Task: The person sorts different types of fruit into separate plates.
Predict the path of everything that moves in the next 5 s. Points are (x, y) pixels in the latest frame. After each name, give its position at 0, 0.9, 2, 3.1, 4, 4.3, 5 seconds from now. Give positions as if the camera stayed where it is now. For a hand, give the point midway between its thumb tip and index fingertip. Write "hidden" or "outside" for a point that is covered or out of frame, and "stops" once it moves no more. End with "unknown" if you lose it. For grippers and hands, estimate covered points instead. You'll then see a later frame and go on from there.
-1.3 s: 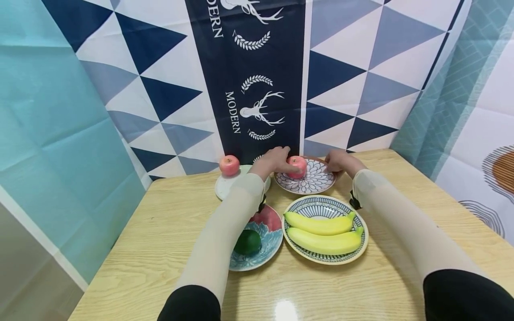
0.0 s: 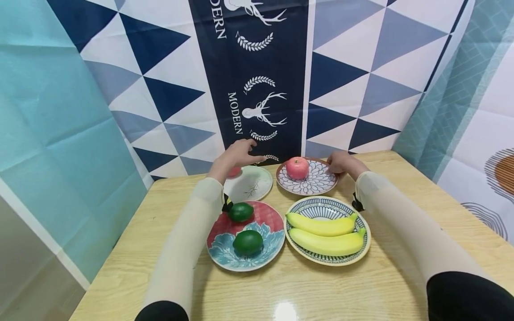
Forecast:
red apple: (232, 169) (232, 166) (232, 166) (236, 162) (253, 158) (259, 159) (278, 164)
left hand: (268, 152) (244, 162) (245, 164) (249, 162) (266, 159) (273, 160) (291, 166)

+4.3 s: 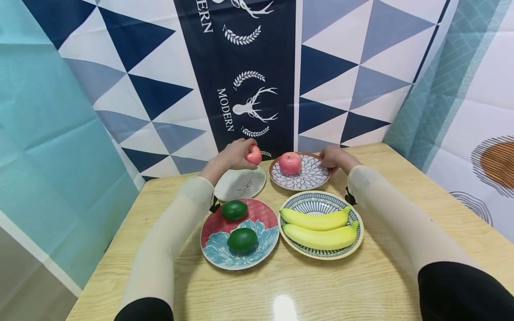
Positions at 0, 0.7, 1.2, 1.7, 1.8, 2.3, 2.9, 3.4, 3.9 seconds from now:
red apple: (251, 156) (271, 161) (287, 163) (296, 169) (298, 169) (304, 175) (303, 176) stops
left hand: (265, 157) (284, 161) (299, 165) (312, 169) (313, 170) (319, 176) (319, 177) (317, 174) (312, 170)

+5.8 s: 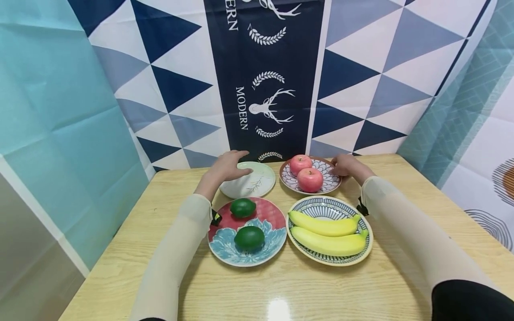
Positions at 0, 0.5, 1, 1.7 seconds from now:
left hand: (259, 161) (246, 160) (242, 161) unknown

